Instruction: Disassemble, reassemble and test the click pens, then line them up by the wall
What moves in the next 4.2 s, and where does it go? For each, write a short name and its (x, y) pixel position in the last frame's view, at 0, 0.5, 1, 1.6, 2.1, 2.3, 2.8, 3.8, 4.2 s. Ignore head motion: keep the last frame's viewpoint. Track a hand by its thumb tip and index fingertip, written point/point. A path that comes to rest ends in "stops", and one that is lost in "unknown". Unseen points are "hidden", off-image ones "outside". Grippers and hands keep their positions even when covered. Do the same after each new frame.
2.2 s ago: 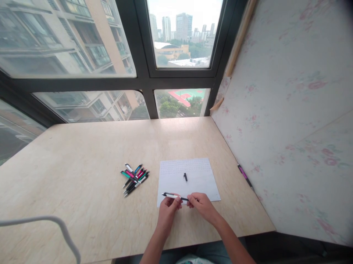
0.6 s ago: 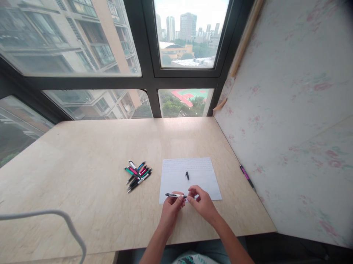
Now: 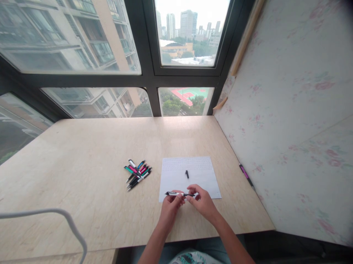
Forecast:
black pen grip section: (190, 194) (190, 194) (190, 195) (190, 195) (191, 196) (194, 194) (197, 193) (205, 189) (198, 179)
left hand: (181, 194)/(183, 194) (181, 195)/(182, 193) (181, 194)/(182, 193) (181, 195)/(181, 192) (180, 195)/(180, 192) (179, 195)/(179, 192) (180, 196)/(179, 192) (177, 196)/(176, 192) (177, 196)/(175, 192)
right hand: (188, 196)/(187, 192) (188, 197)/(187, 196) (188, 197)/(185, 192) (190, 193)/(186, 193) (192, 198)/(187, 196) (195, 196)/(190, 194) (199, 194)/(193, 193) (206, 190)/(200, 189) (200, 181)/(195, 179)

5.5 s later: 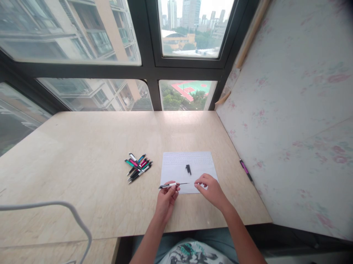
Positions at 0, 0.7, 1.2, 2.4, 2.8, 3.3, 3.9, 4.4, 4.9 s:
white pen barrel with black clicker: (169, 186) (171, 186) (167, 184) (174, 184) (176, 185) (185, 185) (191, 177) (198, 171) (197, 170)
thin black ink refill: (183, 183) (186, 185) (197, 172) (193, 173) stops
left hand: (176, 186)/(173, 183) (179, 187)/(177, 183) (174, 185)/(173, 182) (180, 187)/(180, 185) (182, 188)/(182, 187) (189, 190)/(188, 192) (185, 189)/(185, 187) (181, 191)/(182, 189) (181, 192)/(183, 192)
right hand: (197, 184)/(195, 186) (190, 185)/(187, 190) (202, 180)/(199, 180) (198, 174)/(197, 181) (197, 168)/(195, 173) (190, 185)/(186, 189) (197, 182)/(196, 185) (203, 176)/(201, 180) (202, 182)/(204, 193)

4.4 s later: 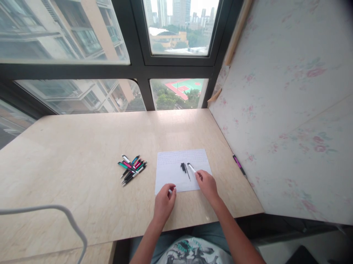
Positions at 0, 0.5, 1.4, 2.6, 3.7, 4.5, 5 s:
white pen barrel with black clicker: (192, 169) (191, 168) (191, 168) (192, 167) (167, 180) (169, 181) (170, 181)
left hand: (176, 190)/(177, 188) (176, 191)/(178, 191) (181, 194)/(183, 196) (177, 187)/(179, 186) (169, 182)/(170, 181) (170, 182)/(172, 182) (172, 182)/(174, 182)
right hand: (197, 174)/(196, 177) (197, 180)/(199, 190) (187, 190)/(188, 198) (196, 172)/(195, 173) (190, 170)/(187, 165) (181, 182)/(183, 183) (180, 185)/(180, 184)

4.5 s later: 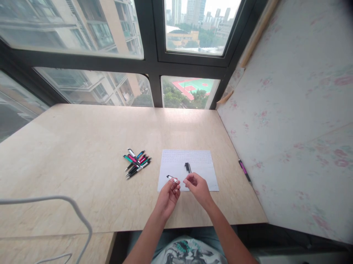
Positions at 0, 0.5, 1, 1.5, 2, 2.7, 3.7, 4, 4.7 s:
thin black ink refill: (190, 169) (190, 169) (190, 169) (190, 169) (190, 169) (190, 169) (192, 171) (194, 172) (185, 186)
right hand: (185, 181)/(187, 182) (184, 183)/(184, 183) (184, 184)/(183, 185) (185, 184)/(182, 184) (184, 184)/(182, 185) (194, 177)/(193, 172) (195, 177)/(196, 179) (197, 177)/(197, 180) (191, 194)/(187, 193)

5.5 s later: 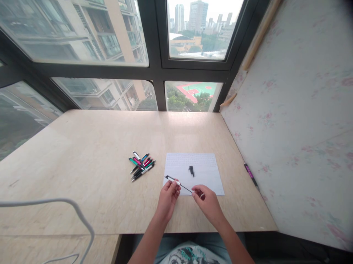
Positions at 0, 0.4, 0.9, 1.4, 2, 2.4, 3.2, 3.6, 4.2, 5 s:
white pen barrel with black clicker: (173, 180) (176, 182) (177, 183) (178, 185) (175, 183) (173, 182) (174, 182) stops
thin black ink refill: (186, 188) (189, 186) (190, 188) (191, 190) (188, 187) (184, 182) (187, 181) (188, 182) stops
left hand: (177, 182)/(177, 182) (181, 184)/(181, 182) (182, 186)/(182, 184) (183, 187)/(183, 184) (179, 184)/(179, 183) (175, 183)/(175, 182) (178, 183)/(178, 182) stops
right hand: (194, 193)/(191, 191) (197, 188)/(195, 181) (196, 186)/(195, 181) (196, 187)/(195, 181) (198, 185)/(195, 179) (197, 177)/(194, 170) (197, 181)/(198, 182) (197, 182)/(198, 183) (194, 183)/(196, 184) (192, 186)/(192, 186)

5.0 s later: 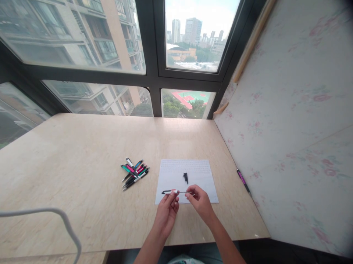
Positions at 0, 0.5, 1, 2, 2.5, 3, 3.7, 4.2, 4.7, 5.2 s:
black pen grip section: (187, 178) (187, 178) (190, 176) (195, 191) (191, 194) (189, 193) (188, 193) (186, 192) (186, 192) (184, 194)
right hand: (186, 194)/(187, 194) (188, 184)/(186, 173) (193, 180)/(189, 176) (196, 192)/(192, 192) (189, 195)/(186, 195) (190, 195)/(186, 193) (189, 194)/(187, 189) (188, 192)/(188, 198) (187, 195)/(186, 198) (184, 195)/(185, 197)

